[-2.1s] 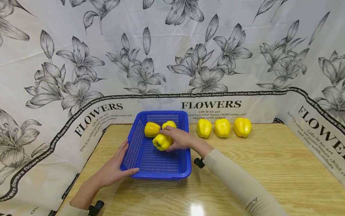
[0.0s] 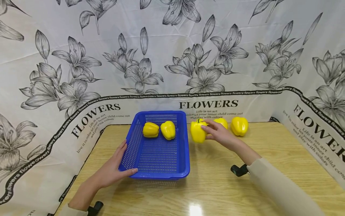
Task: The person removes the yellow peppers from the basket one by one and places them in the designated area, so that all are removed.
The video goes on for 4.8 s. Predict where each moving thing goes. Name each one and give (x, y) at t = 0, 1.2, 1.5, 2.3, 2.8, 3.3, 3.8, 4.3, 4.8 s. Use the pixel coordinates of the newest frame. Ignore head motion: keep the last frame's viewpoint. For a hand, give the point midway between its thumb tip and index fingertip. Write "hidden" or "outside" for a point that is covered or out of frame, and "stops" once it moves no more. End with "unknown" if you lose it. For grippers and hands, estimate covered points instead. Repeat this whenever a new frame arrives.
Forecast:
yellow bell pepper: (199, 131) (203, 151) (203, 151) (203, 146) stops
yellow bell pepper: (168, 130) (168, 130) (168, 130) (168, 130) (168, 130) (167, 131) (168, 132) (165, 132) (163, 124)
right hand: (206, 124) (212, 142) (211, 140) (193, 124) (175, 127) (170, 128) (168, 130) (167, 129) (168, 121)

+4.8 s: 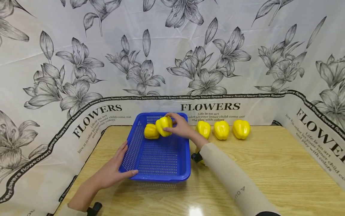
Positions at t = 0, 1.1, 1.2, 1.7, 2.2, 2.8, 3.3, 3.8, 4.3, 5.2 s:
yellow bell pepper: (164, 126) (179, 120) (182, 122) (200, 127) (211, 135) (223, 139) (225, 150) (229, 150) stops
right hand: (170, 122) (189, 115) (192, 117) (209, 123) (221, 130) (233, 134) (233, 143) (235, 139) (213, 124) (166, 120)

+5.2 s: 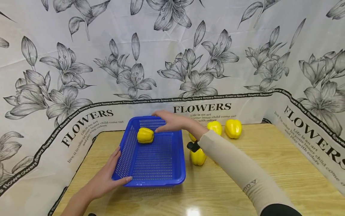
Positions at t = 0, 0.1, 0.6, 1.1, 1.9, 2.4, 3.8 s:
yellow bell pepper: (145, 136) (145, 136) (144, 135) (144, 137) (144, 130) (166, 129) (229, 132)
right hand: (159, 123) (156, 126) (146, 134) (147, 137) (149, 126) (173, 124) (233, 128)

